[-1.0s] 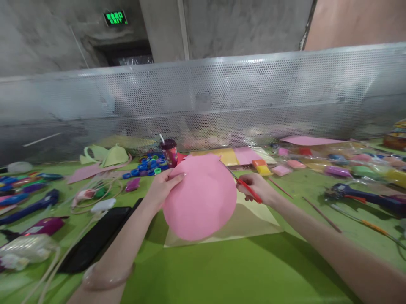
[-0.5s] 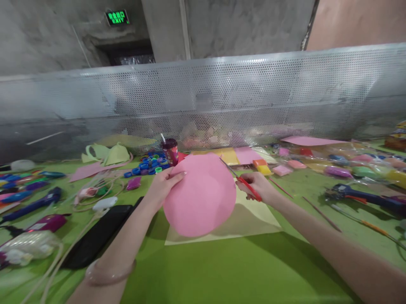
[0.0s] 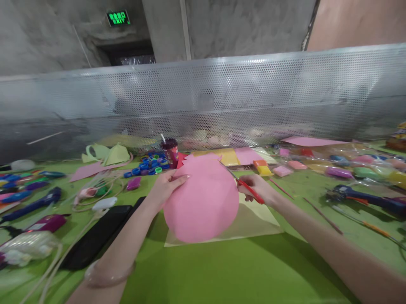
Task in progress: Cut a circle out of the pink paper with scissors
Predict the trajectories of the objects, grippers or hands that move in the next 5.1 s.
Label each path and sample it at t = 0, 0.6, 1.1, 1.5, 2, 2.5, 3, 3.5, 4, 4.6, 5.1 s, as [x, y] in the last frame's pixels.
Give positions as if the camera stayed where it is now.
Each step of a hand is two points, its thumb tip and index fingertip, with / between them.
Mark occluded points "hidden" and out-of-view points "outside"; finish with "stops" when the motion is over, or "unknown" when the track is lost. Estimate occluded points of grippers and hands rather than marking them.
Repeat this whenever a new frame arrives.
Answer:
pink paper circle: [201, 199] [202, 200] [200, 195] [199, 191] [200, 193] stops
left hand: [190, 176]/[190, 172] [189, 176]/[190, 172] [185, 172]/[185, 169] [182, 169]/[182, 166] [184, 170]/[184, 167] stops
right hand: [236, 188]/[242, 190] [237, 188]/[243, 191] [237, 183]/[243, 187] [238, 186]/[242, 189] [238, 187]/[240, 190] [238, 187]/[241, 189] [238, 187]/[240, 190] [238, 188]/[241, 190] [238, 188]/[241, 190] [237, 187]/[241, 190] [236, 179]/[243, 185]

